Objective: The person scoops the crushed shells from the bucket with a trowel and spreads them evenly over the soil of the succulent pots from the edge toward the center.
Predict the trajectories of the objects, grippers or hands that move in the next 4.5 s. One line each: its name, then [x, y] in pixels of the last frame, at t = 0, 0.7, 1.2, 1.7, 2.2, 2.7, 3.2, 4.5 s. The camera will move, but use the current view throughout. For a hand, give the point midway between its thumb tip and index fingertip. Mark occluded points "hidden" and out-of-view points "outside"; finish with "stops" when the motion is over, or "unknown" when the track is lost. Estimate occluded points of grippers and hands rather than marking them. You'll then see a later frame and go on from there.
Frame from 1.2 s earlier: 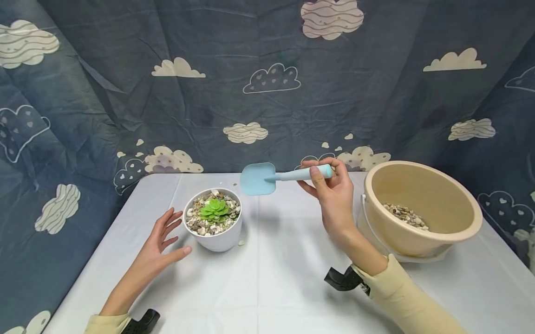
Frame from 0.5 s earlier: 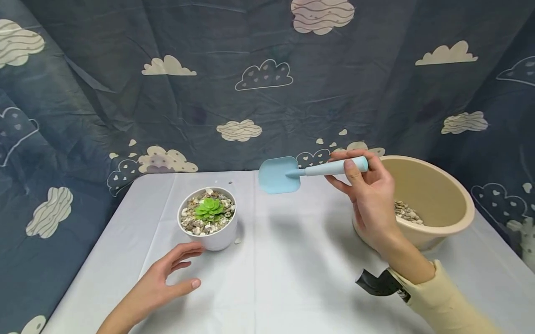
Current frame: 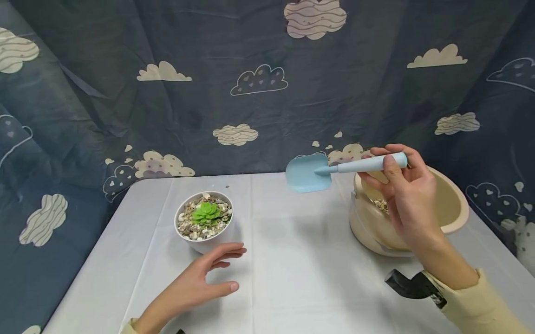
light blue trowel: [339, 168] [416, 159] [427, 169] [405, 181] [398, 195] [397, 198] [403, 199] [425, 179]
left hand: [249, 262] [303, 237] [336, 211] [368, 188] [379, 187] stops
right hand: [391, 154] [482, 143] [479, 143] [431, 156] [412, 164] [412, 169] [431, 163] [480, 165]

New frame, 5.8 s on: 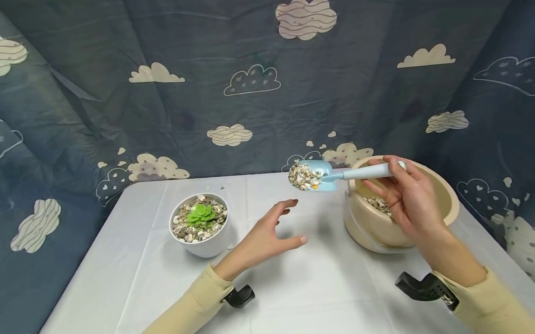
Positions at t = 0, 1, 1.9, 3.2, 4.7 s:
light blue trowel: [343, 175] [287, 186] [265, 186] [244, 181] [248, 183]
left hand: [310, 218] [245, 263] [177, 245] [198, 215] [198, 216]
right hand: [392, 159] [334, 168] [305, 168] [276, 163] [278, 168]

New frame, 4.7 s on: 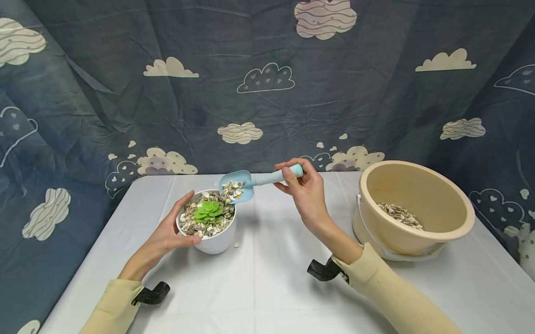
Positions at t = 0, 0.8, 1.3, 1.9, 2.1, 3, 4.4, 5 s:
light blue trowel: [258, 181] [257, 181] [257, 181] [254, 181] [254, 181] [253, 185] [269, 187] [281, 184]
left hand: [206, 213] [204, 212] [203, 213] [204, 214] [203, 214] [203, 215] [202, 217] [189, 223]
right hand: [290, 168] [286, 171] [285, 171] [279, 171] [279, 172] [278, 180] [303, 176] [320, 172]

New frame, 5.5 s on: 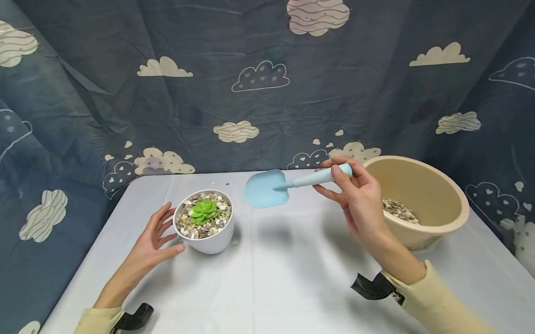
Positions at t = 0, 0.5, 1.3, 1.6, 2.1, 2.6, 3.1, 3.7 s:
light blue trowel: [294, 183] [342, 179] [425, 156] [420, 174] [409, 199] [402, 200] [399, 200] hidden
left hand: [187, 221] [190, 218] [198, 217] stops
right hand: [338, 164] [394, 152] [483, 122] [462, 136] [427, 161] [413, 167] [409, 166] unknown

